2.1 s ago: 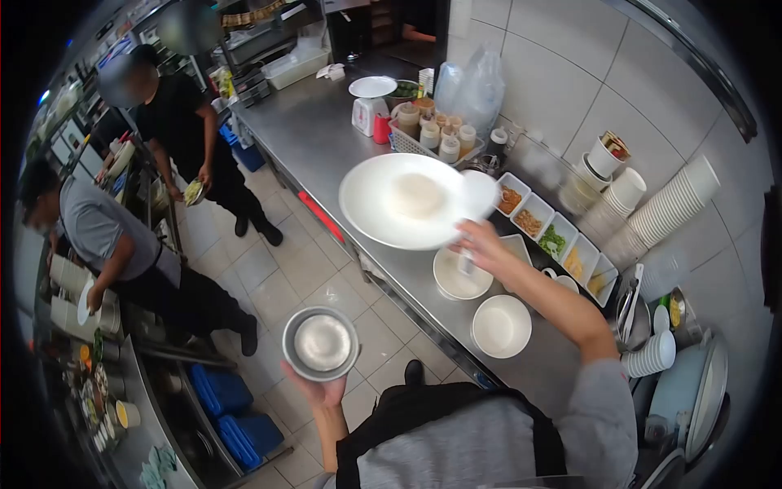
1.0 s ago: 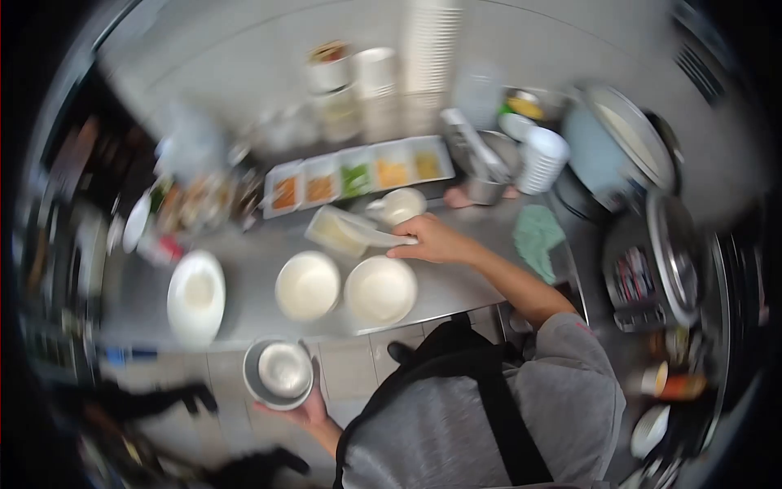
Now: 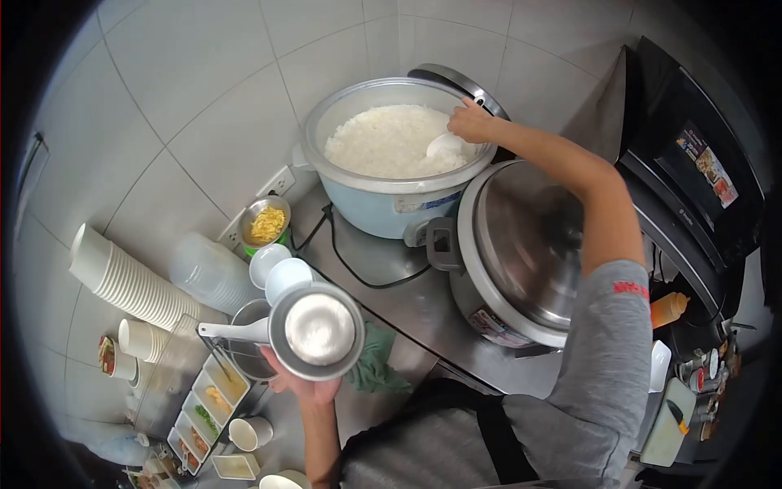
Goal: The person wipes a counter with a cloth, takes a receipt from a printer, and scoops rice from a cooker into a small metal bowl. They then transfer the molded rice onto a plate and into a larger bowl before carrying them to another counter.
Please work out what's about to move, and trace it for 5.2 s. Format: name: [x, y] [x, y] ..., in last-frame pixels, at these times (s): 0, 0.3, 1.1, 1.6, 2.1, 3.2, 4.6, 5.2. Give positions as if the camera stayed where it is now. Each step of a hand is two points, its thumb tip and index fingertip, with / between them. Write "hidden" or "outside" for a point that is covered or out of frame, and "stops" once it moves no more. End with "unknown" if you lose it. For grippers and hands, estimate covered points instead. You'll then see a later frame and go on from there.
small metal rice mold bowl: [316, 330] [343, 206] [378, 116] [351, 121] [345, 134] [346, 128] [354, 121] [356, 131]
white plastic rice paddle: [452, 142] [453, 145] [391, 102] [416, 160] [423, 141] [375, 98] [369, 108] [367, 114]
flat metal mold base disc: [320, 329] [339, 214] hidden hidden hidden hidden hidden hidden
left hand: [259, 345]/[297, 305] [285, 206]/[332, 185] [357, 97]/[360, 104] [318, 112]/[344, 104] [324, 117]/[339, 117] [313, 108]/[340, 110] [331, 109]/[317, 108] [328, 108]/[351, 109]
right hand: [459, 135]/[459, 135] [464, 145]/[465, 145] [415, 105]/[407, 100] [425, 151]/[426, 151] [435, 132]/[440, 137] [402, 111]/[385, 99] [387, 111]/[374, 109] [388, 115]/[373, 115]

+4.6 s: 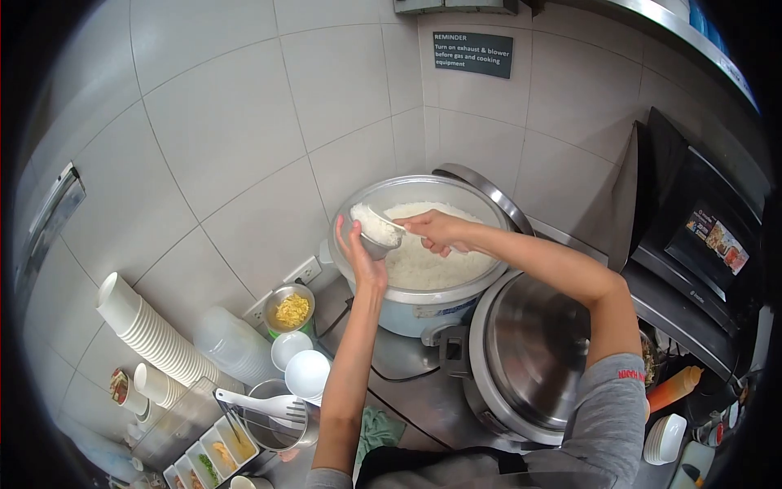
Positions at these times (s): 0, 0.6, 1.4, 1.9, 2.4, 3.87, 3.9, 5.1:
small metal rice mold bowl: [376, 233] [378, 241] [366, 233] [343, 249] [220, 427] hidden hidden outside
white plastic rice paddle: [391, 222] [388, 230] [426, 234] [360, 233] [218, 425] hidden hidden [130, 428]
left hand: [355, 224]/[343, 216] [353, 220]/[375, 218] [346, 228]/[343, 220] [324, 250]/[311, 237] [199, 429]/[192, 408] unknown
right hand: [407, 227]/[396, 222] [407, 233]/[394, 230] [424, 225]/[411, 231] [378, 246]/[363, 242] [253, 433]/[223, 425] outside outside [153, 435]/[168, 422]

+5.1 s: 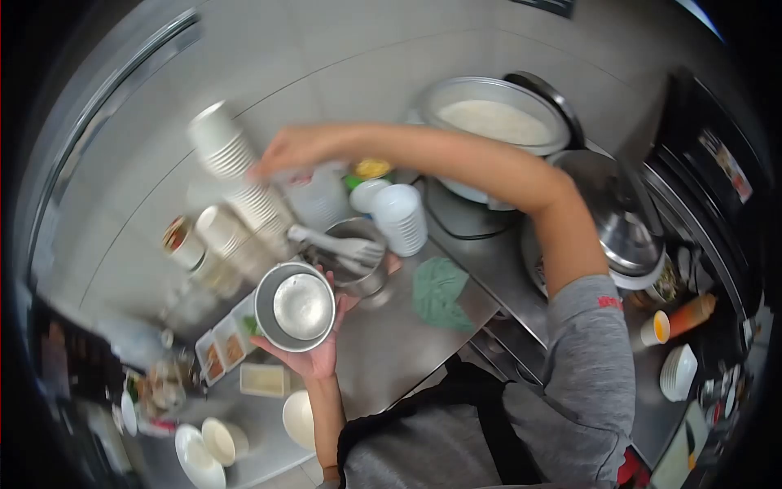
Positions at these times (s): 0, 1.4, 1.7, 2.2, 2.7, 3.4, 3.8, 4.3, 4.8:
small metal rice mold bowl: [296, 307] [476, 109] [495, 99] [489, 97] [477, 93] [480, 100] [468, 98] [472, 94] [468, 104]
white plastic rice paddle: [226, 189] [520, 126] [503, 88] [540, 126] [536, 134] [492, 88] [498, 98] [503, 139] [508, 107]
left hand: [248, 343]/[282, 279] [466, 94]/[464, 97] [477, 81]/[480, 89] [469, 81]/[483, 87] [457, 76]/[472, 83] [461, 79]/[472, 87] [447, 79]/[463, 86] [445, 77]/[466, 82] [451, 82]/[463, 90]
right hand: [262, 186]/[276, 188] [528, 124]/[531, 128] [517, 91]/[516, 91] [543, 122]/[544, 124] [541, 134]/[542, 138] [519, 101]/[503, 86] [514, 104]/[505, 98] [510, 138]/[508, 138] [516, 108]/[518, 113]

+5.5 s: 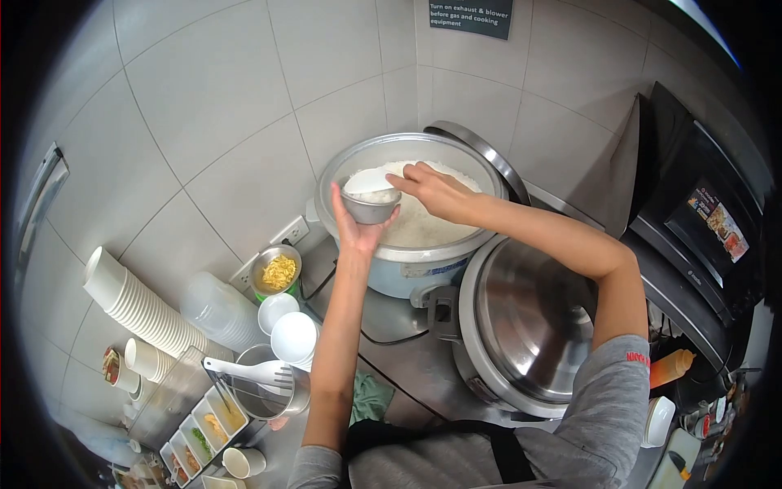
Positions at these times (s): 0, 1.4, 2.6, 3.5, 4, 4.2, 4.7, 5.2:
small metal rice mold bowl: [370, 200] [349, 194] [310, 453] [303, 454] stops
white plastic rice paddle: [378, 181] [368, 164] hidden [388, 144] [397, 146] [350, 169] [278, 454] [299, 459]
round steel rice cooker lid: [485, 149] [485, 149] [488, 154] [398, 191] [407, 187] [391, 195] [400, 200] [400, 200]
left hand: [335, 183]/[367, 177] [315, 193]/[330, 175] [282, 458]/[297, 439] [282, 482]/[289, 472] [298, 480]/[301, 474] [303, 476]/[298, 470] [304, 471]/[298, 465] [305, 469]/[300, 464]
right hand: [415, 188]/[389, 178] [396, 196]/[380, 173] [492, 153]/[495, 157] [399, 153]/[399, 138] [407, 148]/[405, 140] [367, 176]/[365, 166] [289, 460]/[278, 448] [306, 469]/[297, 453]

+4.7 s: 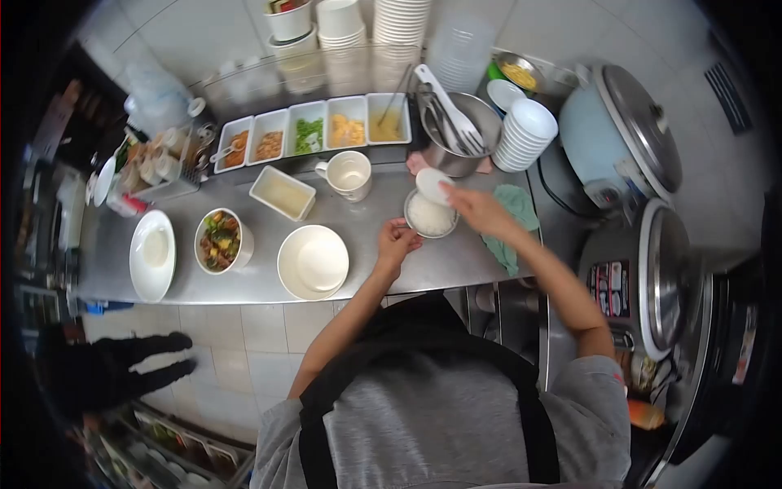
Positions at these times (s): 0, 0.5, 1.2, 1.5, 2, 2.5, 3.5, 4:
small metal rice mold bowl: [430, 213] [430, 211] [423, 213] [420, 217] [409, 212] [412, 214] [296, 285] [324, 249]
white plastic rice paddle: [440, 188] [434, 212] [432, 212] [445, 223] [433, 207] [416, 216] [389, 193] [419, 188]
left hand: [415, 229]/[407, 221] [416, 230]/[409, 222] [407, 224]/[398, 215] [400, 238]/[393, 232] [401, 233]/[394, 231] [396, 232]/[391, 231] [258, 304]/[268, 261] [344, 262]/[323, 255]
right hand: [452, 200]/[443, 182] [434, 226]/[435, 205] [441, 222]/[437, 206] [447, 234]/[450, 212] [434, 219]/[433, 203] [416, 234]/[420, 211] [386, 217]/[374, 225] [416, 205]/[396, 202]

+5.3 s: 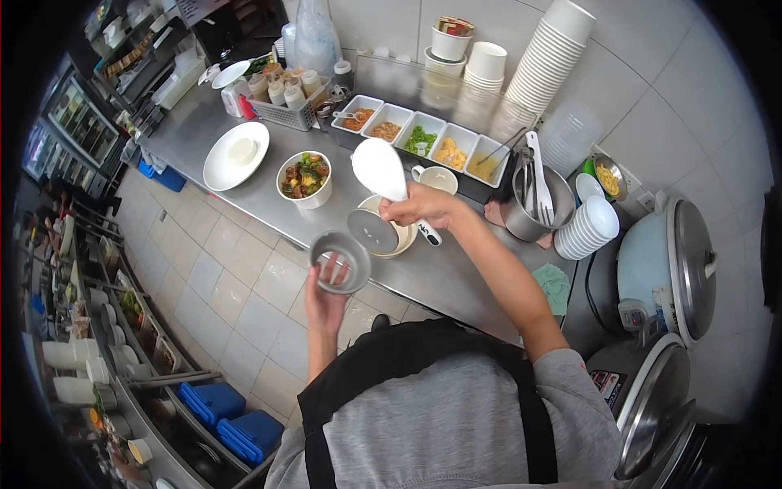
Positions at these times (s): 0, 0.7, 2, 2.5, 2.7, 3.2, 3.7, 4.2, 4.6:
white oval plate with rice mound: [236, 155] [236, 155] [236, 155] [236, 155] [236, 155] [211, 158] [143, 187] [97, 207] [73, 234]
small metal rice mold bowl: [338, 263] [536, 185] hidden hidden hidden hidden hidden hidden hidden
white plastic rice paddle: [386, 180] [561, 204] hidden hidden hidden hidden hidden hidden hidden
white paper bowl: [390, 230] [390, 230] [275, 299] [121, 292] [96, 285] [102, 294] [73, 271] [64, 273] [63, 285]
left hand: [308, 270]/[324, 260] [537, 180]/[516, 165] [262, 320]/[266, 325] [128, 314]/[130, 307] [100, 303]/[101, 298] [103, 306]/[105, 305] [75, 282]/[76, 278] [63, 279]/[65, 278] [60, 286]/[61, 286]
right hand: [384, 219]/[384, 215] [568, 205]/[567, 200] [320, 202]/[330, 222] [223, 263]/[232, 260] [206, 192]/[219, 202] [204, 182]/[212, 178] [139, 202]/[146, 199] [99, 207]/[103, 203] [77, 230]/[79, 228]

